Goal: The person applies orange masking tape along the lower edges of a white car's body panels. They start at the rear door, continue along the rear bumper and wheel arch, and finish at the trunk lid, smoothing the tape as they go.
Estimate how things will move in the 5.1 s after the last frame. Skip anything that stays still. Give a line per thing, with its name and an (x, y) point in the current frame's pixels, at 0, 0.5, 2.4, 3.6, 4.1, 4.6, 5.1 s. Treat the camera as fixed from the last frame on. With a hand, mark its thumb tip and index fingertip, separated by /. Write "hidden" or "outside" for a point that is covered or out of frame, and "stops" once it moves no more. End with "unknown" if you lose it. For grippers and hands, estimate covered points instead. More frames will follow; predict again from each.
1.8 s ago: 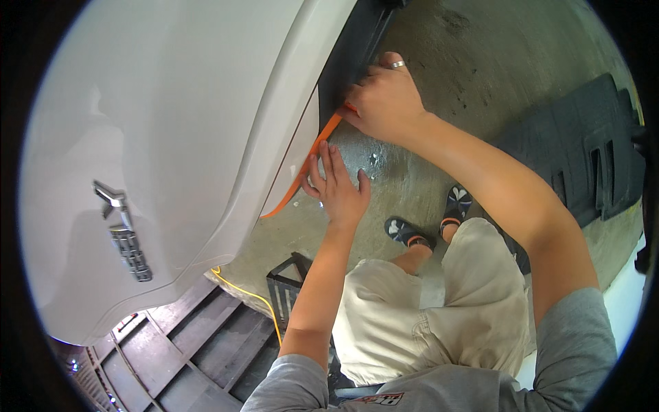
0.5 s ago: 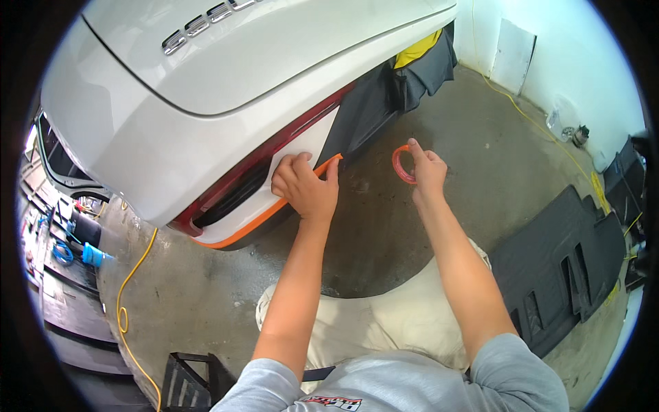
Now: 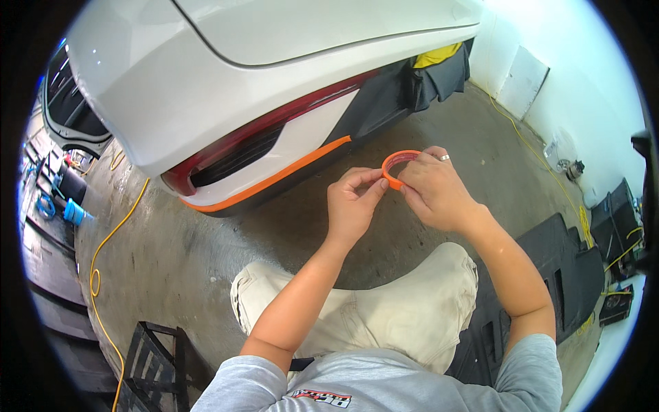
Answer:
orange masking tape roll: (403, 169) (388, 154) (357, 141) (362, 117) (400, 85) (363, 114) (388, 88)
left hand: (384, 180)/(383, 173) (363, 174)/(360, 177) (323, 156)/(332, 177) (328, 140)/(350, 160) (331, 139)/(363, 161) (338, 128)/(372, 152) (340, 118)/(376, 144)
right hand: (408, 190)/(404, 185) (387, 163)/(400, 154) (352, 151)/(361, 142) (376, 123)/(367, 121) (379, 123)/(359, 116) (382, 122)/(365, 120) (384, 114)/(388, 107)

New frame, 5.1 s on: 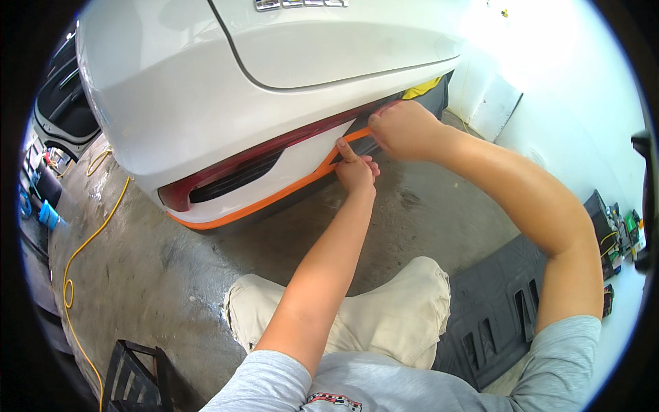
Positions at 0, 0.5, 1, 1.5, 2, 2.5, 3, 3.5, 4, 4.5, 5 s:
orange masking tape roll: (385, 111) (377, 111) (362, 118) (408, 128) (378, 228) (353, 257) (350, 276) (346, 280) (355, 280) (385, 297) (584, 187)
left hand: (336, 136)/(367, 162) (334, 136)/(366, 162) (358, 108)/(374, 138) (353, 110)/(376, 140) (357, 109)/(384, 137) (340, 259)/(340, 254) (332, 281)/(331, 278) (324, 284)/(326, 284) (332, 280)/(331, 280) (365, 293)/(362, 297) (574, 172)/(566, 170)
right hand: (380, 135)/(383, 129) (368, 112)/(386, 114) (367, 117)/(378, 118) (411, 115)/(406, 127) (381, 207)/(380, 223) (352, 264)/(349, 261) (349, 289)/(344, 283) (347, 297)/(343, 293) (353, 293)/(349, 289) (386, 313)/(370, 304) (598, 195)/(590, 199)

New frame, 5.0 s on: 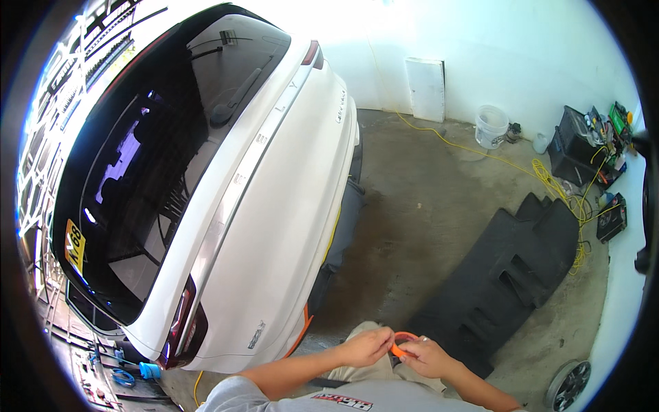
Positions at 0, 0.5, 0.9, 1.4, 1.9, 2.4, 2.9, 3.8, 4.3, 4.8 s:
orange masking tape roll: (405, 345) (438, 222) (415, 141) (403, 108) (407, 93) (391, 93) (328, 116) (150, 275) (157, 293) (160, 300)
left hand: (390, 344)/(388, 341) (425, 229)/(430, 224) (402, 147)/(401, 147) (401, 116)/(398, 119) (403, 108)/(405, 111) (389, 120)/(391, 124) (297, 168)/(300, 172) (123, 317)/(124, 321) (130, 309)/(130, 311) (130, 307)/(130, 309)
right hand: (401, 359)/(402, 356) (433, 234)/(432, 231) (414, 149)/(416, 148) (407, 108)/(408, 109) (414, 80)/(411, 83) (400, 89)/(392, 96) (349, 107)/(338, 105) (159, 279)/(146, 284) (164, 294)/(151, 298) (169, 298)/(153, 307)

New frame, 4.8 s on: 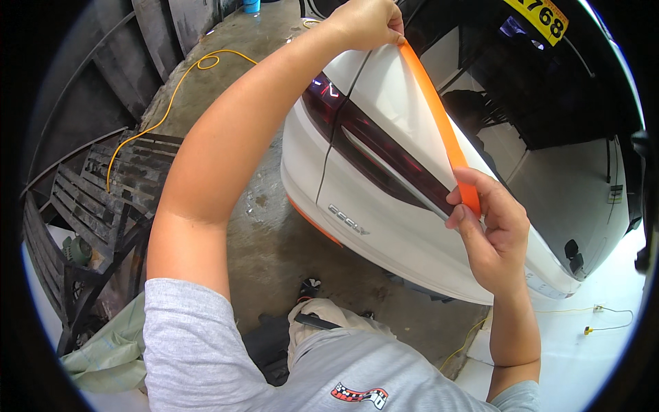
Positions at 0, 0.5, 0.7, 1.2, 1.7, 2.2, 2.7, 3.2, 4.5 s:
orange masking tape roll: (468, 196) (480, 193) (478, 198) (490, 201) (477, 193) (469, 202) (482, 193) (489, 189) (491, 178)
left hand: (397, 43)/(391, 40) (404, 41)/(391, 17) (406, 48)/(400, 40) (406, 46)/(400, 43) (401, 42)/(395, 37) (398, 44)/(399, 42) (404, 52)/(402, 47) (413, 67)/(401, 48) (415, 77)/(400, 50)
right hand: (464, 211)/(457, 171) (475, 209)/(465, 175) (470, 216)/(463, 177) (480, 216)/(472, 179) (468, 210)/(458, 173) (459, 217)/(454, 175) (477, 203)/(466, 176) (483, 204)/(471, 174) (500, 199)/(488, 176)

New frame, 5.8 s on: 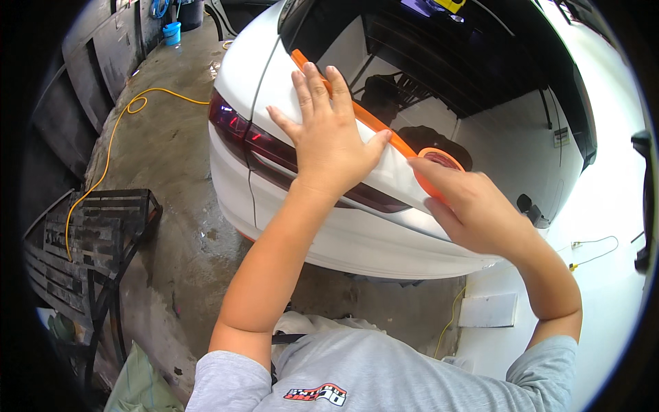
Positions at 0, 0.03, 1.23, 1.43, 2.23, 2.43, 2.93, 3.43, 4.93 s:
orange masking tape roll: (439, 171) (442, 174) (488, 202) (485, 196) (518, 220) (533, 226) (525, 210) (527, 213) (542, 224)
left hand: (381, 132)/(330, 70) (380, 131)/(329, 70) (411, 143)/(402, 76) (426, 151)/(437, 84) (455, 158)/(489, 119) (449, 151)/(482, 112) (443, 147)/(476, 110) (441, 146)/(479, 111) (500, 181)/(544, 145)
right hand: (437, 198)/(419, 161) (445, 201)/(427, 163) (494, 215)/(479, 186) (491, 208)/(481, 181) (522, 233)/(516, 220) (532, 235)/(530, 226) (527, 213)/(527, 218) (526, 216)/(529, 221) (542, 236)/(541, 238)

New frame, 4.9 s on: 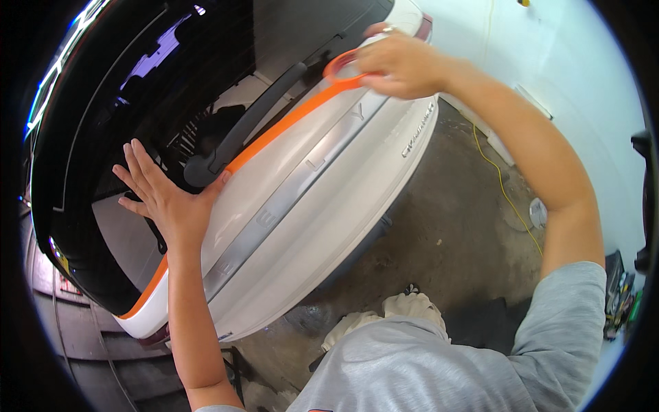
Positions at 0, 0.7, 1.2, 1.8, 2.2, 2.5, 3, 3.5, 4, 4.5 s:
orange masking tape roll: (347, 69) (382, 23) (374, 25) (371, 30) (420, 13) outside outside outside outside outside
left hand: (217, 170)/(135, 139) (207, 178)/(131, 143) (284, 163)/(252, 113) (389, 95)/(369, 49) (395, 84)/(377, 46) (393, 85)/(376, 48) (420, 52)/(406, 19) (417, 32)/(398, 4) (386, 1)/outside outside
right hand: (371, 78)/(382, 77) (381, 28)/(400, 25) (371, 29)/(392, 31) (374, 31)/(387, 31) (430, 22)/(435, 27) outside outside outside outside outside

